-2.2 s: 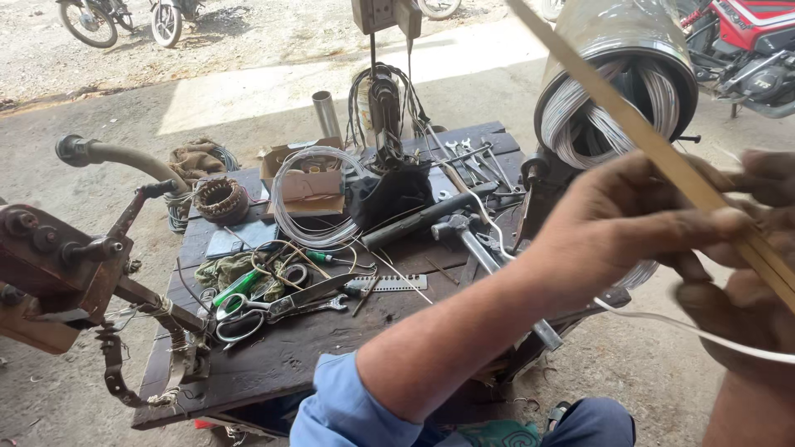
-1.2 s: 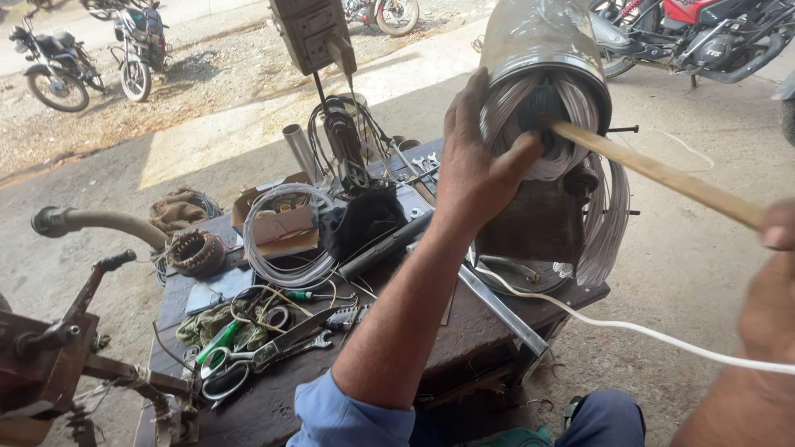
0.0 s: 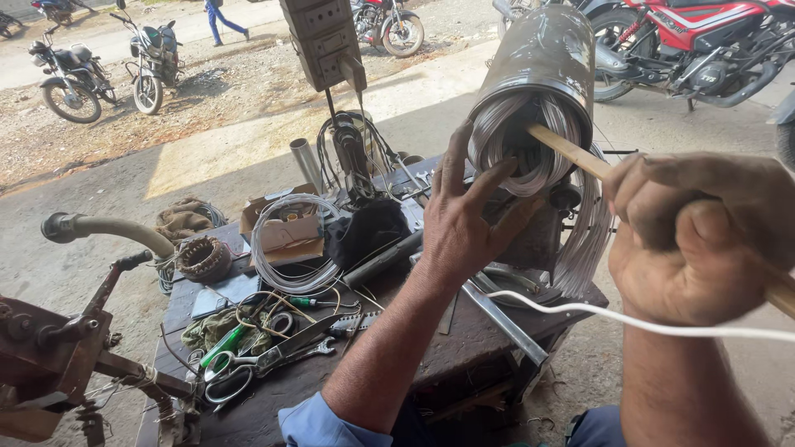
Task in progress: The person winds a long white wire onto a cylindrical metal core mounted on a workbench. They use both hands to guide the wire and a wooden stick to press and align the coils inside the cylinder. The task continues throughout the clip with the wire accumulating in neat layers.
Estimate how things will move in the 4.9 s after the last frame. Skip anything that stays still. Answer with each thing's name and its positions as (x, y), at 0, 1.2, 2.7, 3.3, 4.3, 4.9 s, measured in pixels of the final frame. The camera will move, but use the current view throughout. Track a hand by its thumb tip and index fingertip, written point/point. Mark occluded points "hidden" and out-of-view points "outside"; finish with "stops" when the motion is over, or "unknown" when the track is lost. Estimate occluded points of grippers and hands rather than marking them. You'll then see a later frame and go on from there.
flat wooden stick: (646, 201) (655, 215) (685, 222) (668, 241) (697, 271) (655, 222)
left hand: (536, 204)/(511, 165) (505, 155)/(465, 94) (505, 137)/(470, 97) (504, 149)/(475, 100) (497, 144)/(472, 97) (503, 155)/(467, 102)
right hand: (712, 217)/(654, 169) outside/(691, 209) (717, 183)/(654, 178) (692, 212)/(645, 195) (758, 272)/(699, 253) (674, 192)/(641, 174)

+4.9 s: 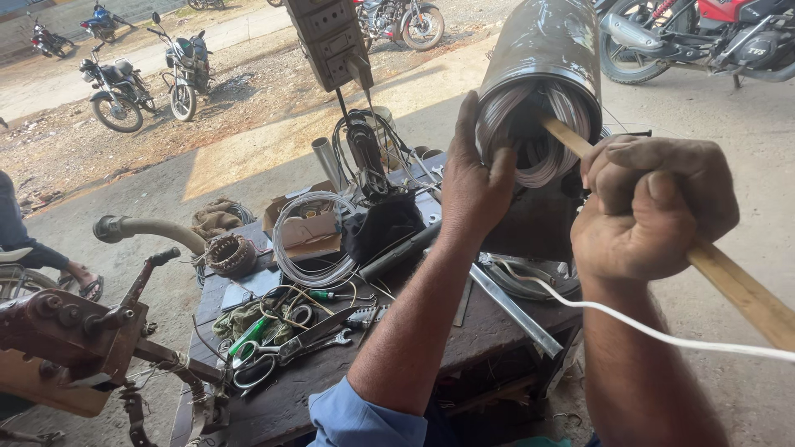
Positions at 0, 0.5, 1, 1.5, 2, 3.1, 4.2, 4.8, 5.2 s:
flat wooden stick: (646, 209) (666, 189) (665, 284) (627, 241) (625, 222) (620, 232) (652, 283) (605, 220) (609, 212)
left hand: (504, 146)/(467, 94) (505, 125)/(469, 91) (496, 138)/(469, 90) (501, 143)/(467, 95) (511, 154)/(469, 93) (503, 140)/(467, 91) (491, 142)/(467, 91) (504, 143)/(465, 99) (513, 146)/(465, 101)
right hand: (663, 177)/(631, 160) (657, 145)/(618, 130) (670, 249)/(628, 220) (625, 209)/(602, 182) (608, 176)/(601, 149) (604, 174)/(588, 151) (681, 281)/(666, 234) (594, 165)/(589, 137) (598, 156)/(588, 132)

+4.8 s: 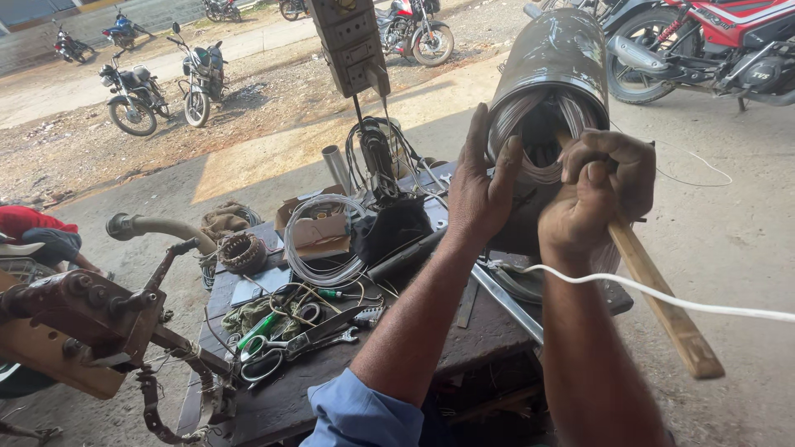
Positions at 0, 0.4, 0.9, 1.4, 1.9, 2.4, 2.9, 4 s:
flat wooden stick: (609, 217) (612, 210) (679, 299) (652, 277) (608, 204) (641, 276) (702, 298) (620, 220)
left hand: (515, 146)/(478, 106) (523, 149)/(478, 107) (519, 145)/(479, 107) (525, 146)/(483, 102) (512, 134)/(477, 102) (510, 130)/(484, 99) (518, 135)/(484, 99) (520, 127)/(483, 94)
right hand: (599, 165)/(594, 141) (603, 157)/(594, 135) (687, 267)/(669, 222) (647, 233)/(646, 197) (595, 149)/(592, 128) (629, 241)/(632, 201) (767, 322)/(771, 271) (624, 183)/(614, 164)

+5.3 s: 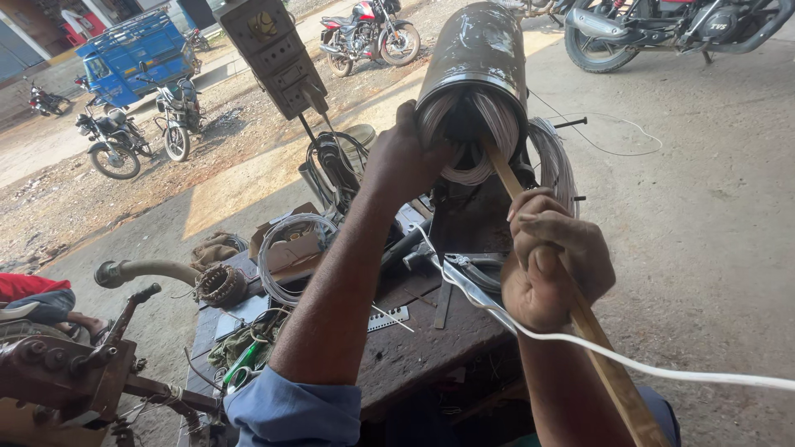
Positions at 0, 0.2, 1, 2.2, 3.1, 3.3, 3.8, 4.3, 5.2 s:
flat wooden stick: (553, 261) (538, 245) (552, 221) (567, 223) (561, 253) (549, 239) (564, 242) (572, 305) (561, 257)
left hand: (448, 146)/(415, 107) (448, 147)/(411, 103) (450, 125)/(411, 95) (442, 133)/(416, 117) (453, 140)/(415, 122) (448, 137)/(416, 110) (447, 131)/(413, 99) (440, 129)/(414, 101) (449, 135)/(411, 113)
right hand: (552, 248)/(538, 216) (524, 216)/(519, 185) (530, 177)/(522, 151) (552, 182)/(541, 152) (554, 223)/(546, 188) (545, 210)/(538, 175) (566, 221)/(551, 187) (579, 322)/(573, 267) (561, 239)/(552, 205)

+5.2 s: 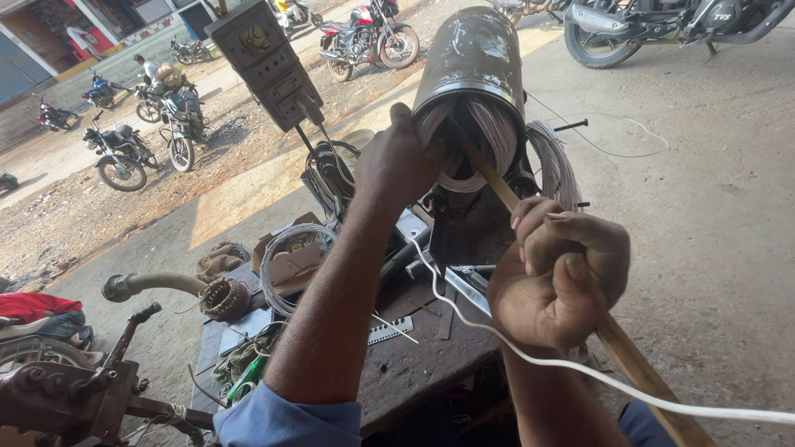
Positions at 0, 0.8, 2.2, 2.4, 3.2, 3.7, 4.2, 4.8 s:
flat wooden stick: (565, 276) (527, 235) (523, 221) (520, 216) (572, 298) (550, 260) (529, 252) (525, 220)
right hand: (565, 257)/(554, 221) (524, 210)/(516, 175) (503, 176)/(495, 160) (510, 170)/(500, 145) (580, 298)/(583, 247) (545, 263)/(545, 213) (538, 292)/(530, 246) (510, 183)/(514, 153)

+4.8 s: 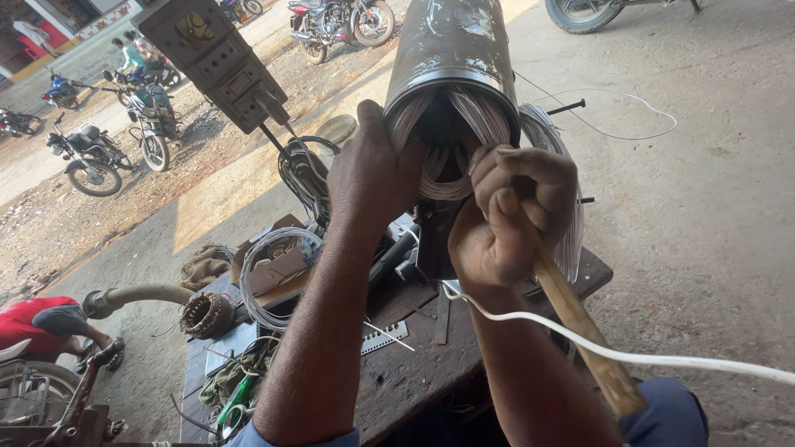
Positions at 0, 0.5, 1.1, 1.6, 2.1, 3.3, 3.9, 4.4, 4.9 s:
flat wooden stick: (528, 242) (565, 316) (621, 353) (574, 296) (578, 283) (529, 205) (519, 234) (578, 208) (516, 168)
cylindrical metal motor core with white wire windings: (451, 87) (451, 87) (451, 87) (453, 84) (467, 78) (450, 93) (443, 93) (446, 99) (452, 91)
left hand: (416, 141)/(380, 124) (416, 139)/(382, 123) (386, 160)/(367, 126) (437, 144)/(377, 77) (427, 103)/(411, 44) (471, 191)/(448, 190) (458, 183)/(442, 191) (469, 214)/(440, 183) (466, 213)/(464, 181)
right hand: (506, 197)/(510, 161) (589, 319)/(565, 273) outside/(683, 345) outside/(643, 340) (713, 423)/(631, 319) (552, 182)/(529, 183) (428, 186)/(425, 180) (497, 148)/(475, 158) (516, 93)/(488, 136)

